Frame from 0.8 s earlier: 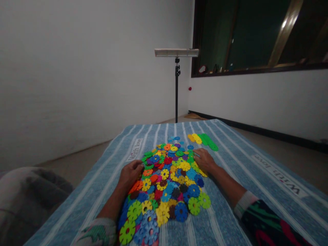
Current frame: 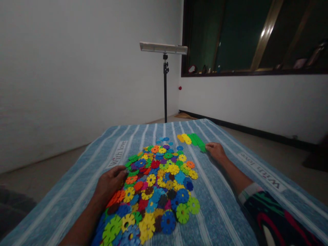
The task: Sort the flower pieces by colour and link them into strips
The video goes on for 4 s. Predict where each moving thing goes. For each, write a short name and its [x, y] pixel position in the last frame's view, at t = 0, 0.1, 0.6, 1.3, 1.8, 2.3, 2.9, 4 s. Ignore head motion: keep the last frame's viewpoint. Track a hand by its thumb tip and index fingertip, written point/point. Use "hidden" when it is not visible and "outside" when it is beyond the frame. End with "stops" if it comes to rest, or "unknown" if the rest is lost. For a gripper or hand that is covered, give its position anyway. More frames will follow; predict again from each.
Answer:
green flower piece: [180, 163] [180, 163] [180, 163] [180, 163] [179, 163] [184, 161] [206, 148] [206, 150]
right hand: [205, 147]/[203, 148] [209, 147]/[206, 148] [206, 145]/[203, 146] [185, 160]/[184, 161] [181, 165]/[180, 166] [186, 156]/[186, 157] [208, 146]/[206, 148] [204, 153]/[208, 153]

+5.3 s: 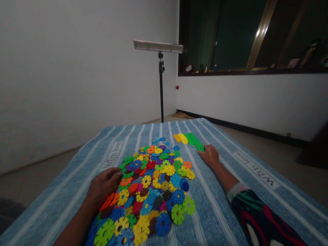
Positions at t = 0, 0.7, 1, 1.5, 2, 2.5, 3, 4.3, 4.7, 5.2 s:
green flower piece: hidden hidden hidden [178, 163] [198, 149] [202, 149] [202, 151] [202, 151] [202, 151] hidden
green flower piece: hidden hidden hidden hidden hidden hidden hidden [166, 154] [167, 152] [187, 149]
right hand: [198, 151]/[203, 150] [199, 150]/[203, 150] [194, 151]/[195, 149] [178, 166]/[179, 165] [200, 147]/[198, 149] [204, 147]/[202, 149] [205, 147]/[202, 147] [168, 156]/[169, 156] [169, 154]/[166, 151] [189, 148]/[187, 149]

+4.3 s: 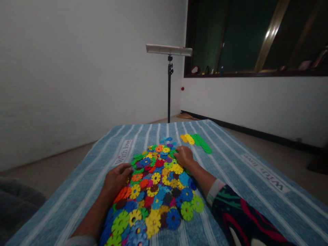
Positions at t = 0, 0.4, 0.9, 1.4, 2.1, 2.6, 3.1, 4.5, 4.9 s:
green flower piece: [174, 152] [175, 151] [194, 149] [209, 150] [210, 152] [210, 153] hidden hidden hidden
green flower piece: hidden hidden hidden hidden hidden [176, 154] [197, 149] [213, 154] [212, 154]
right hand: [176, 154]/[176, 155] [177, 152]/[174, 149] [196, 148]/[194, 149] [212, 148]/[209, 150] [200, 150]/[197, 151] [176, 154]/[176, 155] [198, 147]/[197, 150] [213, 157]/[214, 156] [211, 155]/[214, 157]

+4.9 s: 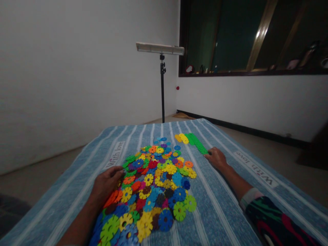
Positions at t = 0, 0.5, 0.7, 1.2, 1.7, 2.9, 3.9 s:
right hand: [205, 154]/[208, 156] [204, 154]/[207, 155] [204, 154]/[207, 156] [205, 156]/[209, 158] [203, 164]/[207, 167] [201, 174]/[202, 177] [187, 171]/[184, 172]

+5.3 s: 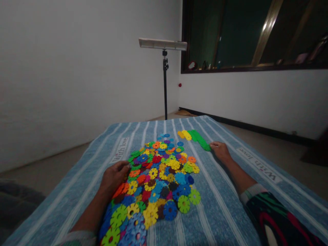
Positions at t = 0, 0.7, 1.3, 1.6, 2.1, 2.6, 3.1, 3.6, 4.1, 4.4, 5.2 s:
green flower piece: [179, 150] [179, 150] [179, 150] [179, 150] [180, 149] [190, 147] [210, 149] stops
right hand: [211, 145]/[208, 146] [212, 147]/[209, 147] [188, 152]/[188, 156] [182, 149]/[183, 151] [182, 152]/[182, 151] [190, 146]/[193, 147] [210, 146]/[212, 149] [210, 151]/[213, 151] [207, 152]/[212, 154] stops

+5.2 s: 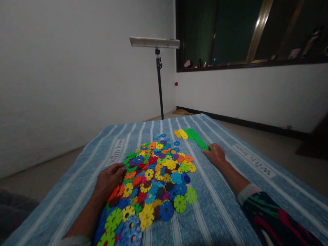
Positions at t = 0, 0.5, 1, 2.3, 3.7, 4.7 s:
pile of multicoloured flower pieces: [149, 184] [149, 184] [149, 184] [146, 190] [150, 193] [152, 194]
left hand: [126, 169]/[126, 168] [126, 169]/[126, 169] [127, 172]/[128, 171] [127, 171]/[126, 171] [130, 176]/[127, 176] [124, 238]/[126, 202]
right hand: [203, 150]/[208, 151] [205, 150]/[210, 152] [205, 166]/[210, 169] [155, 174]/[156, 162] [171, 166]/[171, 166] [172, 168]/[170, 169]

